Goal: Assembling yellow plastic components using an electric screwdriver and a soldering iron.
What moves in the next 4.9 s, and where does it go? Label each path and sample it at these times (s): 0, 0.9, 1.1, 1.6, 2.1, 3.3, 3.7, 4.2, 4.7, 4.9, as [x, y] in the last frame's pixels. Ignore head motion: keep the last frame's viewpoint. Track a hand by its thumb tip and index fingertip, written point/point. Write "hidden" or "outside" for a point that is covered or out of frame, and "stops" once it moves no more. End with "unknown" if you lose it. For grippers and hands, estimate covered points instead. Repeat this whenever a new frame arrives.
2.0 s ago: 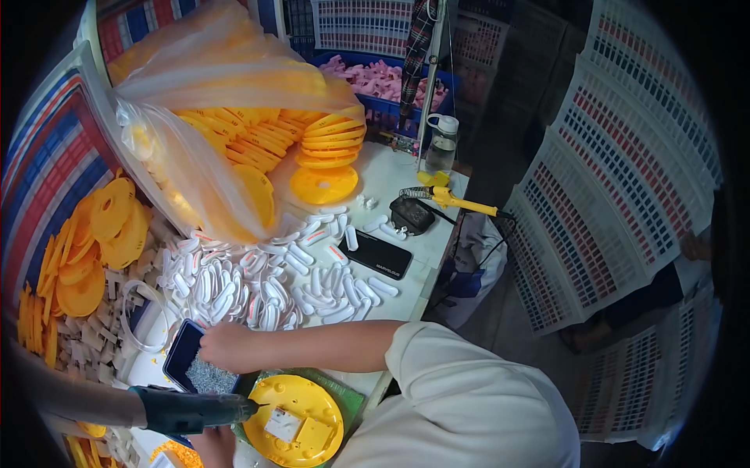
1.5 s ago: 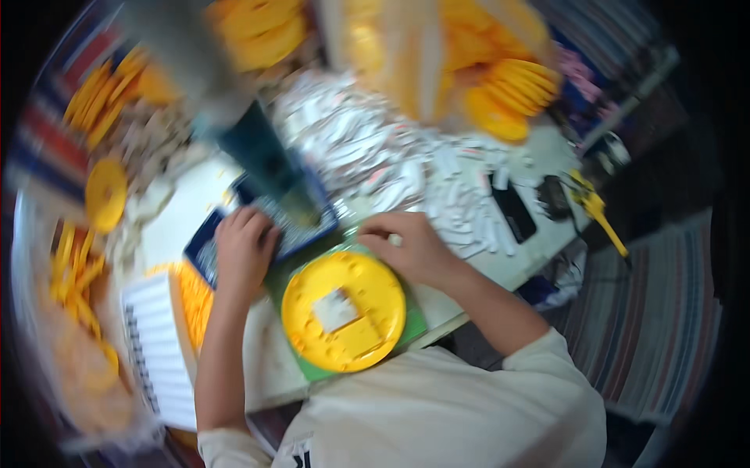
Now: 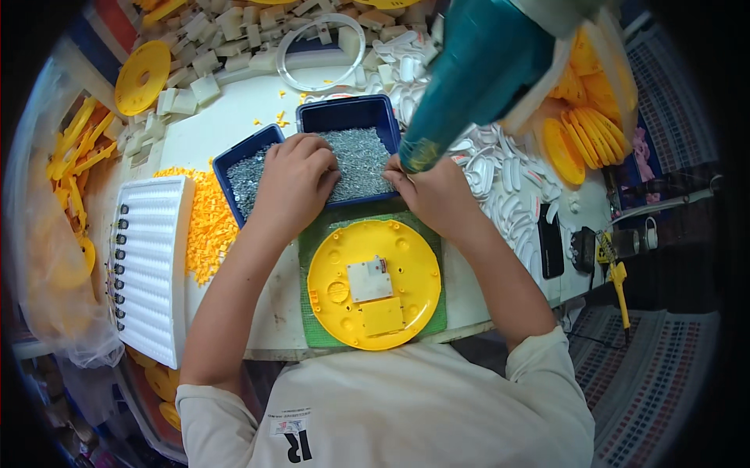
teal electric screwdriver: [478, 68] [478, 68] [478, 68] [480, 83] [522, 285] [494, 234] [475, 234] [443, 239] [458, 260] [435, 305]
left hand: [332, 174]/[329, 166] [340, 284]/[335, 276] [355, 307]/[349, 301] [363, 309]/[364, 269] [398, 305]/[393, 245] [367, 342]/[364, 300] [368, 342]/[365, 299] [366, 339]/[368, 297] [366, 338]/[363, 293] [366, 336]/[356, 289]
right hand: [395, 176]/[396, 170] [396, 300]/[400, 292] [406, 288]/[409, 272] [523, 127]/[402, 79] [527, 293]/[424, 257] [511, 250]/[395, 206] [476, 249]/[386, 221] [447, 243]/[346, 221] [483, 270]/[357, 225] [445, 318]/[351, 271]

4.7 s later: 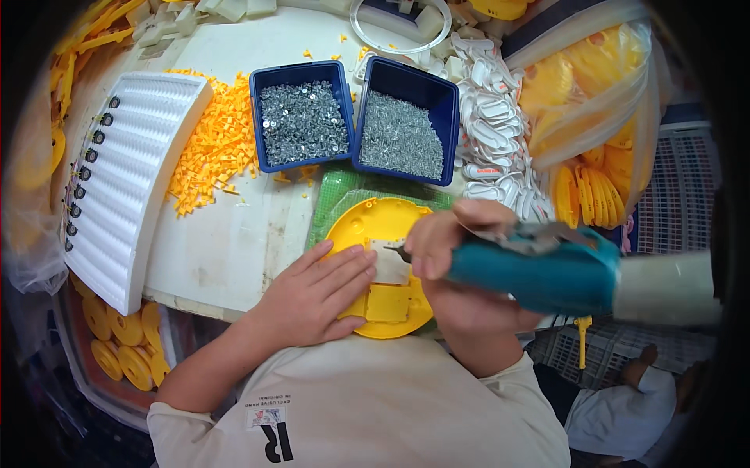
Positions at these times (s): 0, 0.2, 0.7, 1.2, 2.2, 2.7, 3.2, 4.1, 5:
teal electric screwdriver: [539, 269] [527, 306] [504, 301] [607, 199] stops
small round speaker with wires: hidden hidden hidden hidden [114, 104] hidden hidden [380, 262] [350, 263]
left hand: [360, 321]/[371, 273] [361, 319]/[366, 267] [360, 318]/[368, 266] [357, 315]/[364, 262] [108, 118]/[109, 108] [116, 92]/[115, 93] unknown
right hand: [558, 283]/[450, 204] [530, 319]/[421, 251] [485, 293]/[393, 262] [394, 272]/[396, 264] [369, 265]/[367, 258] [369, 266]/[367, 260] [368, 250]/[363, 241] [391, 273]/[392, 259] [489, 226]/[508, 196]

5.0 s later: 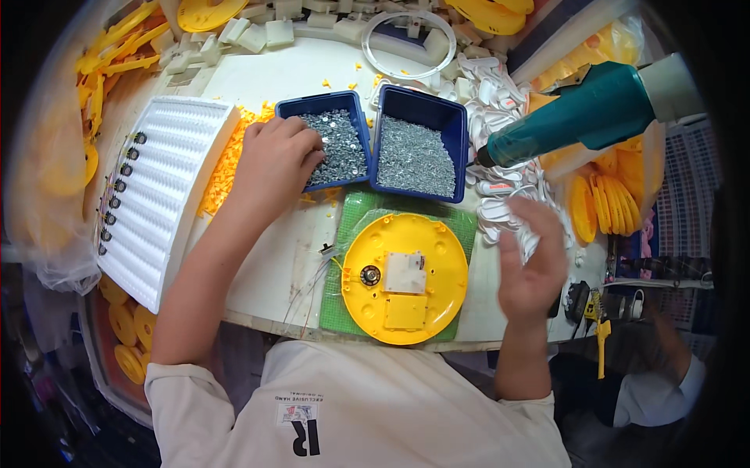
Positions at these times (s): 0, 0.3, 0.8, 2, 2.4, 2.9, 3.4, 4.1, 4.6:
teal electric screwdriver: [577, 117] [594, 151] [540, 261] [507, 257] [490, 246] [489, 250] [491, 251] [464, 254] [560, 270]
small round speaker with wires: [370, 275] [370, 275] hidden [371, 274] [369, 274] [366, 275] [365, 275] [363, 277] [391, 267]
round yellow plastic base with white gearbox: [404, 278] [404, 278] [404, 278] [403, 278] [402, 278] [403, 278] [405, 278] [405, 279] [415, 264]
left hand: [318, 157]/[316, 148] [314, 163]/[310, 156] [369, 285]/[367, 277] [368, 314]/[358, 285] [372, 333]/[362, 300] [373, 332]/[361, 301] [374, 332]/[361, 301] [373, 330]/[361, 298] [329, 168]/[332, 148]
right hand: [496, 237]/[513, 208] [626, 200]/[553, 114] [576, 291]/[460, 205] [549, 282]/[439, 206] [531, 271]/[424, 201] [532, 271]/[422, 201] [529, 271]/[422, 201] [469, 267]/[383, 220] [581, 293]/[493, 213]

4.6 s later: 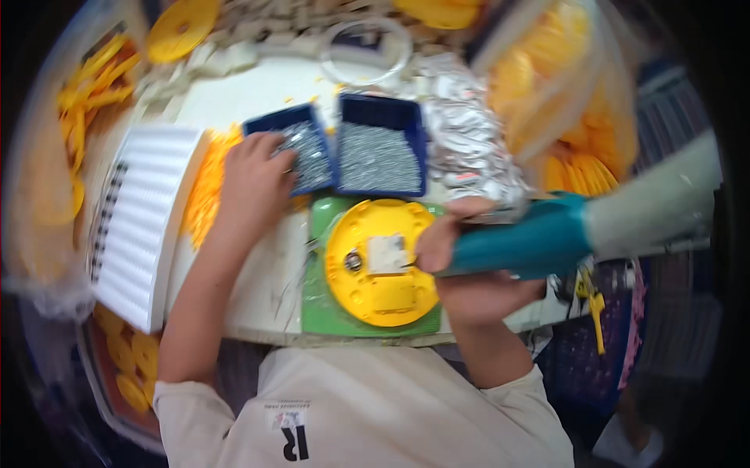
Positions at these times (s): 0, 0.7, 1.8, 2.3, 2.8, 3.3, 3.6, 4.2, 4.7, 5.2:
teal electric screwdriver: [521, 239] [435, 239] [483, 242] [454, 232] [451, 237] [443, 238] [537, 168] [453, 95] stops
left hand: [294, 182]/[294, 163] [298, 217]/[299, 208] [361, 293]/[358, 265] unknown
right hand: [547, 257]/[443, 196] [498, 261]/[416, 215] [523, 265]/[401, 209] [503, 254]/[387, 203] [495, 253]/[385, 212] [463, 251]/[370, 213] [564, 229]/[465, 138] [501, 284]/[488, 261] [505, 298]/[497, 288] [585, 315]/[583, 311]

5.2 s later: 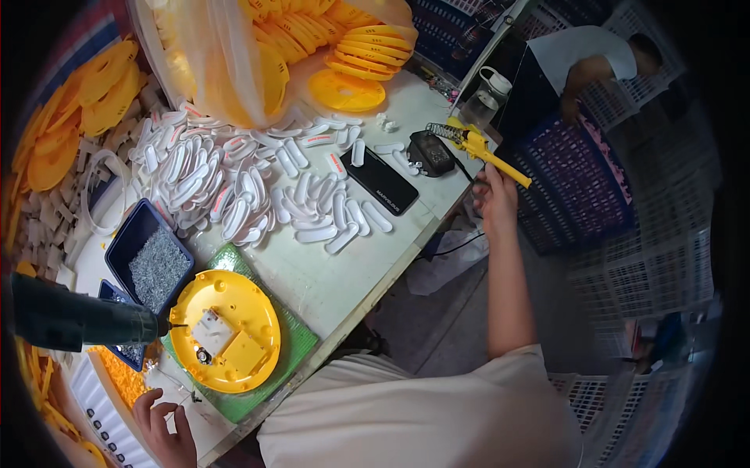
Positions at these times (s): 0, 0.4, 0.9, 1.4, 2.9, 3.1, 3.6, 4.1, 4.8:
yellow soldering iron: [478, 146] [519, 171] [282, 343] [268, 353] [253, 362] [252, 363] [254, 361] [251, 360] [292, 324]
left hand: [175, 412]/[170, 414] [197, 390]/[191, 387] [260, 389]/[252, 386] [232, 367]/[224, 365] unknown
right hand: [488, 166]/[485, 162] [524, 179]/[524, 178] [335, 332]/[329, 293] [323, 339]/[321, 306] [315, 355]/[304, 322] [315, 353]/[304, 319] [316, 354]/[307, 315] [314, 350]/[306, 311] [342, 309]/[345, 275]

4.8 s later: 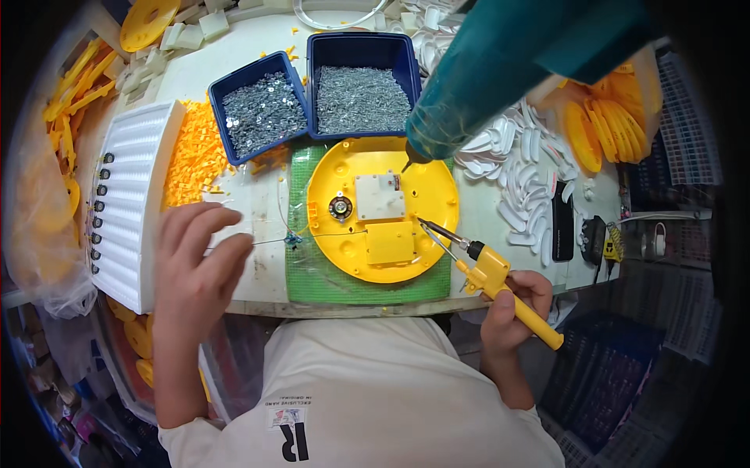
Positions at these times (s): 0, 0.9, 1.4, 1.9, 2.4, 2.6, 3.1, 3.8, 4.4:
yellow soldering iron: [492, 276] [491, 301] [478, 307] [472, 312] [471, 317] [468, 315] [484, 310] [482, 308] [492, 240]
left hand: [238, 250]/[241, 241] [382, 262]/[387, 254] [388, 259]/[391, 253] [389, 258]/[393, 253] [392, 257]/[395, 253] stops
right hand: [503, 294]/[520, 270] [499, 316]/[518, 291] [480, 323]/[501, 299] [471, 329]/[493, 309] [466, 334]/[491, 322] [465, 331]/[491, 318] [482, 331]/[507, 311] [478, 331]/[504, 309] [478, 278]/[484, 242]

